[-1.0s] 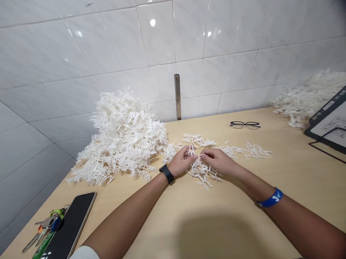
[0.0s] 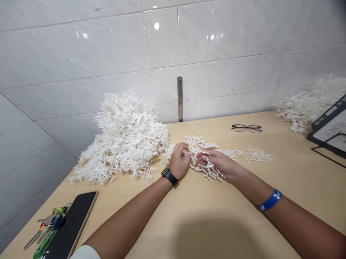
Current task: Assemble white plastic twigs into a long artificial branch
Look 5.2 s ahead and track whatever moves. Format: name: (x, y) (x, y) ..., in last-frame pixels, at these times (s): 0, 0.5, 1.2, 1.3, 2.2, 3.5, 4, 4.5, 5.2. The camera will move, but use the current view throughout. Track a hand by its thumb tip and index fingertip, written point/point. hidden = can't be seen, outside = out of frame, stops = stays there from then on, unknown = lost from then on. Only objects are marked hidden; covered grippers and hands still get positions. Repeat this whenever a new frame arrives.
white plastic branch: (202, 161) (201, 161) (199, 159) (199, 159) (201, 163) (202, 162) (198, 164) (197, 162) (195, 162)
left hand: (189, 155)/(191, 151) (194, 154)/(197, 155) (194, 156)/(195, 157) (194, 155)/(194, 155) (198, 156)/(197, 160) (196, 166)/(200, 152) (196, 156)/(198, 158) (197, 157)/(195, 165) (199, 157)/(194, 165)
right hand: (201, 157)/(199, 156) (201, 156)/(196, 156) (202, 156)/(196, 146) (205, 157)/(195, 147) (197, 160)/(195, 158) (201, 152)/(204, 155) (200, 157)/(202, 157) (198, 162)/(198, 165) (197, 165)/(206, 169)

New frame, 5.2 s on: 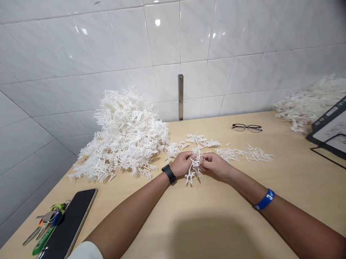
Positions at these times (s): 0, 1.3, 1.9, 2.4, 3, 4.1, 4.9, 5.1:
white plastic branch: (195, 160) (197, 152) (197, 162) (198, 166) (198, 163) (194, 165) (195, 160) (194, 158)
left hand: (199, 156)/(193, 163) (198, 152)/(192, 159) (203, 162)/(197, 167) (204, 168)/(196, 172) (204, 162)/(198, 167) (203, 166)/(195, 170) (201, 158)/(197, 165) (202, 158)/(195, 164)
right hand: (197, 163)/(206, 168) (203, 152)/(210, 159) (197, 165)/(202, 172) (204, 173)/(214, 178) (201, 159)/(211, 166) (203, 166)/(214, 172) (203, 156)/(208, 165) (199, 162)/(200, 163)

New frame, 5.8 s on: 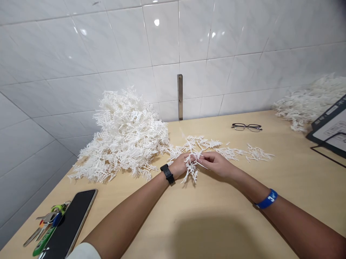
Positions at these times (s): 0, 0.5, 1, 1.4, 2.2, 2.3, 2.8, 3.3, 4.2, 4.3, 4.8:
left hand: (201, 157)/(196, 164) (201, 163)/(196, 169) (200, 163)/(192, 168) (198, 161)/(189, 167) (195, 154)/(189, 161) (195, 153)/(190, 160) (198, 156)/(195, 162) (205, 163)/(203, 168) (206, 164)/(200, 171) (207, 166)/(200, 172) (204, 162)/(199, 167)
right hand: (197, 160)/(207, 167) (200, 164)/(208, 168) (200, 164)/(209, 168) (201, 163)/(209, 167) (209, 150)/(218, 158) (210, 147)/(219, 157) (216, 142)/(229, 152) (199, 161)/(206, 165) (198, 162)/(205, 169) (198, 161)/(206, 169) (200, 156)/(210, 165)

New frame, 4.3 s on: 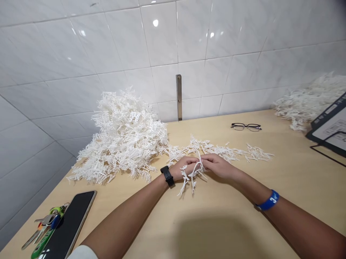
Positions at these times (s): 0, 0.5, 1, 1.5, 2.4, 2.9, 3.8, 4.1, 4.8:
white plastic branch: (194, 164) (196, 162) (192, 165) (193, 162) (191, 165) (191, 165) (191, 158) (190, 157) (198, 154)
left hand: (206, 166)/(199, 172) (203, 162)/(198, 167) (202, 168)/(198, 171) (201, 163)/(196, 166) (200, 171)/(197, 173) (200, 172)/(195, 173) (194, 153)/(191, 160) (196, 155)/(192, 159) (190, 147)/(193, 149)
right hand: (197, 162)/(205, 170) (200, 156)/(209, 165) (199, 166)/(209, 172) (202, 151)/(218, 156) (198, 169)/(208, 175) (201, 168)/(211, 174) (205, 155)/(211, 164) (199, 164)/(196, 152) (210, 142)/(213, 148)

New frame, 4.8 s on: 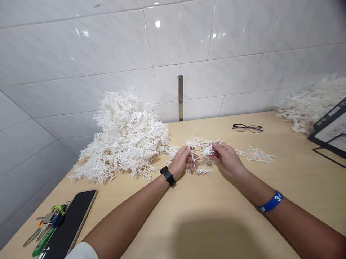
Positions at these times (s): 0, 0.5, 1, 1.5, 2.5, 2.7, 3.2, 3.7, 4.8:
left hand: (191, 148)/(194, 150) (189, 150)/(184, 143) (197, 157)/(199, 157) (198, 157)/(197, 154) (197, 157)/(197, 152) (200, 159)/(201, 156) (194, 153)/(193, 154) (193, 152)/(196, 152) (197, 156)/(197, 158)
right hand: (212, 143)/(214, 149) (212, 144)/(213, 147) (206, 149)/(205, 154) (202, 153)/(201, 152) (200, 156)/(199, 155) (200, 157)/(200, 157) (200, 155)/(200, 157) (202, 157)/(196, 151) (199, 158)/(200, 153)

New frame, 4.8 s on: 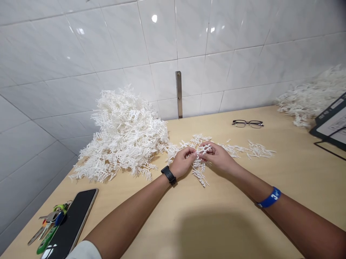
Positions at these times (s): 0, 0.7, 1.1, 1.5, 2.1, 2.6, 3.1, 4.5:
white plastic branch: (199, 158) (199, 161) (199, 162) (199, 163) (196, 163) (186, 149) (187, 148) (186, 146)
small bunch of white plastic twigs: (234, 150) (234, 150) (234, 150) (234, 150) (234, 150) (239, 149) (242, 149) (242, 152)
left hand: (196, 153)/(197, 155) (200, 158)/(196, 166) (204, 165)/(199, 170) (205, 165)/(201, 171) (198, 159)/(193, 162) (179, 145)/(178, 152) (180, 146)/(179, 153) (184, 149)/(184, 146)
right hand: (198, 155)/(200, 150) (198, 160)/(209, 167) (199, 163)/(210, 171) (200, 165)/(209, 174) (204, 162)/(214, 171) (214, 141)/(214, 139) (209, 152)/(214, 140) (205, 160)/(197, 157)

